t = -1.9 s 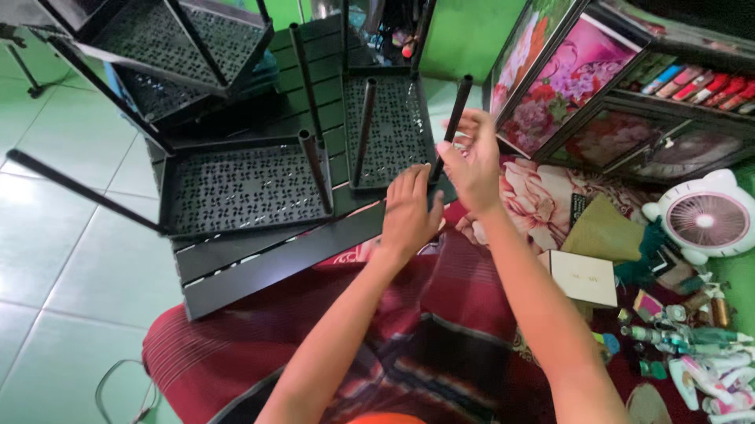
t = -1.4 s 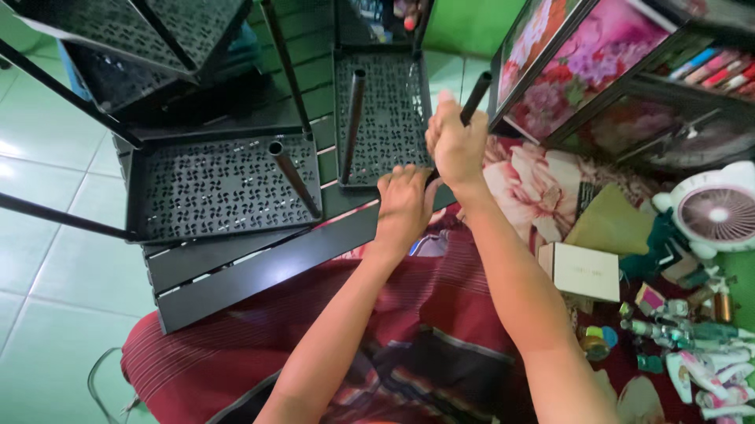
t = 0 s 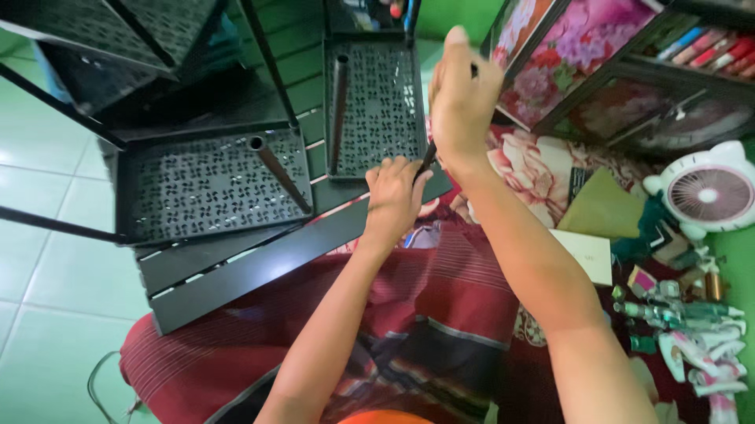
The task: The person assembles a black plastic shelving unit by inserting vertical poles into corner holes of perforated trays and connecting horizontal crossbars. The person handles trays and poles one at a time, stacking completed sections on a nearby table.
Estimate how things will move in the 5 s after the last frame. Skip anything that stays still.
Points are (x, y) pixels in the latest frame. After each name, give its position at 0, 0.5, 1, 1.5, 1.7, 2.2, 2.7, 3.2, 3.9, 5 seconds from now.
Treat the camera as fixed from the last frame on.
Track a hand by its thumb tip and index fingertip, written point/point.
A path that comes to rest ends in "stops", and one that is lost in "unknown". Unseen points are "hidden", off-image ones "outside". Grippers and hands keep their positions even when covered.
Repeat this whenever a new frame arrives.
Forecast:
black perforated tray with four poles: (374, 108) (372, 112) (375, 107) (376, 111) (372, 113) (374, 105) (396, 121) (413, 139) (389, 118) (369, 101)
left hand: (428, 176)/(421, 164) (423, 177)/(422, 167) (421, 175)/(421, 168) (426, 179)/(419, 169) (422, 176)/(415, 165) (410, 180)/(398, 170) (385, 185)/(377, 183) (349, 146)/(338, 141) (415, 170)/(395, 146) (402, 180)/(396, 164)
right hand: (458, 35)/(450, 93) (407, 110)/(435, 139) (436, 99)/(436, 135) (426, 98)/(433, 135) (451, 103)/(429, 123) (477, 80)/(454, 89) (469, 114)/(481, 99) (484, 164)/(490, 157) (450, 180)/(452, 166) (467, 106)/(481, 95)

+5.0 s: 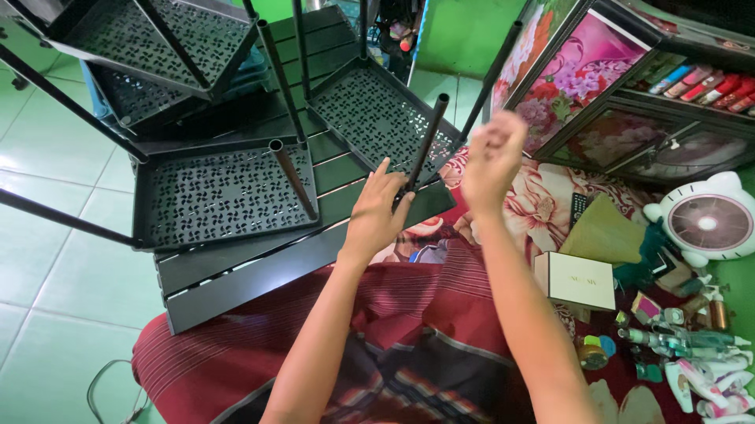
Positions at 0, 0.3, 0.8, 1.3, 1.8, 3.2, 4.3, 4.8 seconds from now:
black perforated tray with four poles: (382, 122) (381, 123) (359, 107) (351, 93) (351, 89) (356, 87) (356, 85) (364, 88)
left hand: (410, 196)/(405, 181) (410, 194)/(404, 181) (375, 175)/(341, 154) (381, 179)/(345, 153) (388, 178)/(353, 150) (410, 143)/(403, 128) (408, 142)/(403, 128) (413, 146)/(408, 132)
right hand: (472, 130)/(485, 121) (487, 109)/(481, 115) (416, 155)/(438, 129) (403, 143)/(429, 119) (411, 117)/(422, 111) (470, 22)/(438, 59) (419, 45)/(423, 81) (422, 49)/(425, 83)

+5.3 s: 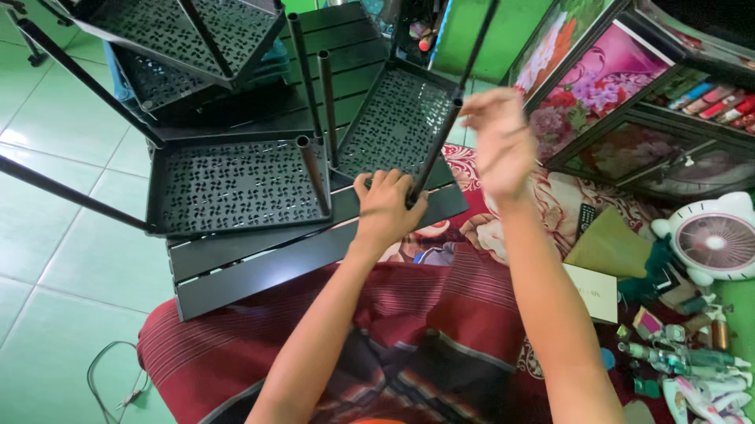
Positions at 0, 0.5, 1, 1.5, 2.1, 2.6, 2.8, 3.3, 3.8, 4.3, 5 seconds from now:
black perforated tray with four poles: (398, 124) (403, 140) (403, 137) (403, 140) (409, 134) (419, 135) (390, 130) (383, 134) (386, 123) (385, 116) (386, 122)
left hand: (425, 197)/(411, 189) (417, 211)/(402, 202) (417, 211)/(401, 204) (415, 212)/(405, 203) (405, 202)/(393, 188) (396, 189)/(376, 166) (424, 216)/(407, 186) (391, 205)/(383, 191) (386, 203)/(380, 185) stops
right hand: (495, 133)/(486, 107) (478, 89)/(488, 80) (491, 84)/(491, 93) (553, 20)/(520, 33) (590, 18)/(553, 42) (562, 95)/(525, 119) (487, 101)/(461, 124) (393, 92)/(402, 126) (376, 128)/(393, 153) (355, 152)/(390, 171) (376, 132)/(395, 163)

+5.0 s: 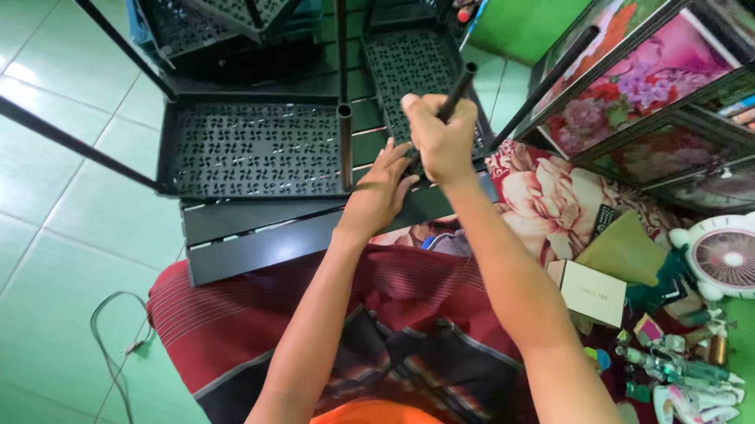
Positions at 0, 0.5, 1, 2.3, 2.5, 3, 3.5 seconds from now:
black perforated tray with four poles: (422, 92) (420, 95) (415, 91) (395, 69) (384, 52) (380, 26) (351, 8)
left hand: (413, 180)/(411, 158) (410, 180)/(408, 154) (410, 177)/(411, 151) (402, 191)/(381, 153) (408, 219)/(405, 188) (236, 231)/(232, 235) (6, 96)/(30, 94)
right hand: (412, 101)/(429, 138) (404, 110)/(417, 137) (389, 120)/(414, 145) (456, 112)/(462, 102) (447, 94)/(453, 85) (438, 63)/(445, 52) (365, 42)/(347, 60)

